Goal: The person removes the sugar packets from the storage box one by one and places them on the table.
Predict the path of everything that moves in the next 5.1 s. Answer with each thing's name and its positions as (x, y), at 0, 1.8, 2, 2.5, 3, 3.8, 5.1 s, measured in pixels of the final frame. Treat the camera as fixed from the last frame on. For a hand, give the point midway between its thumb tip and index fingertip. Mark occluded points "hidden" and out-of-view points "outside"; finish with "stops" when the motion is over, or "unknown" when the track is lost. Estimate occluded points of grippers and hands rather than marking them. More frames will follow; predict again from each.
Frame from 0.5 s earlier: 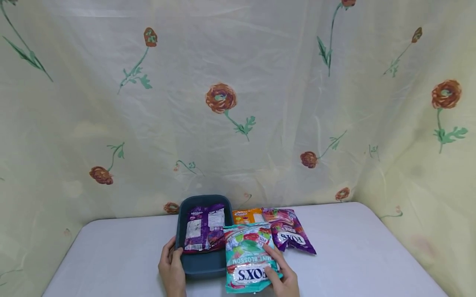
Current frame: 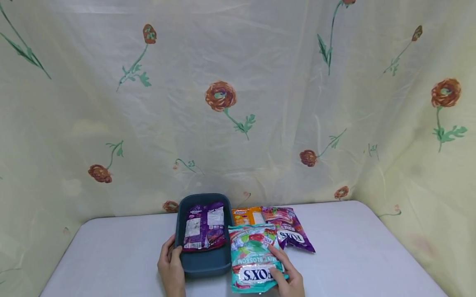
teal Fox's Mint Blossom candy packet: (255, 259) (261, 267) (260, 266) (266, 264) stops
right hand: (276, 247) (280, 263) (281, 262) (271, 242) (249, 230) (242, 224) (223, 221)

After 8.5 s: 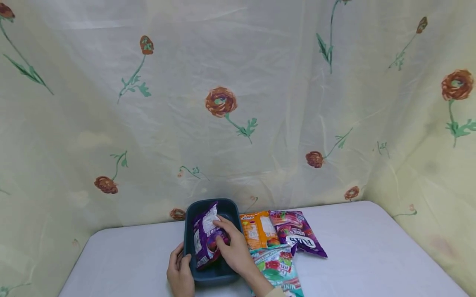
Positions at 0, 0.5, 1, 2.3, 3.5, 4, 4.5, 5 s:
purple candy packet with white labels: (210, 235) (212, 235) (215, 234) (235, 237) (251, 239) (257, 240) (263, 241) (271, 242)
right hand: (225, 222) (228, 222) (233, 221) (257, 223) (275, 225) (283, 228) (288, 228) (296, 230)

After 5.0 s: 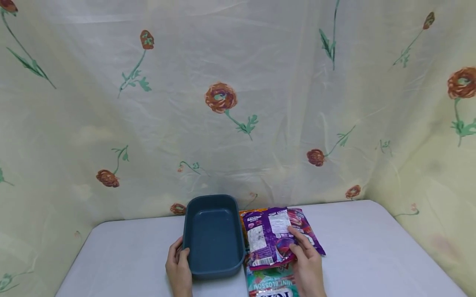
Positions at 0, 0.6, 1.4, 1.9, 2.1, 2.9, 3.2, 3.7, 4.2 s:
purple candy packet with white labels: (270, 238) (280, 242) (293, 252) (298, 257) (301, 260) (308, 267) (310, 268) (311, 269) (313, 273)
right hand: (295, 228) (304, 232) (315, 240) (320, 246) (323, 248) (333, 259) (334, 260) (336, 261) (337, 264)

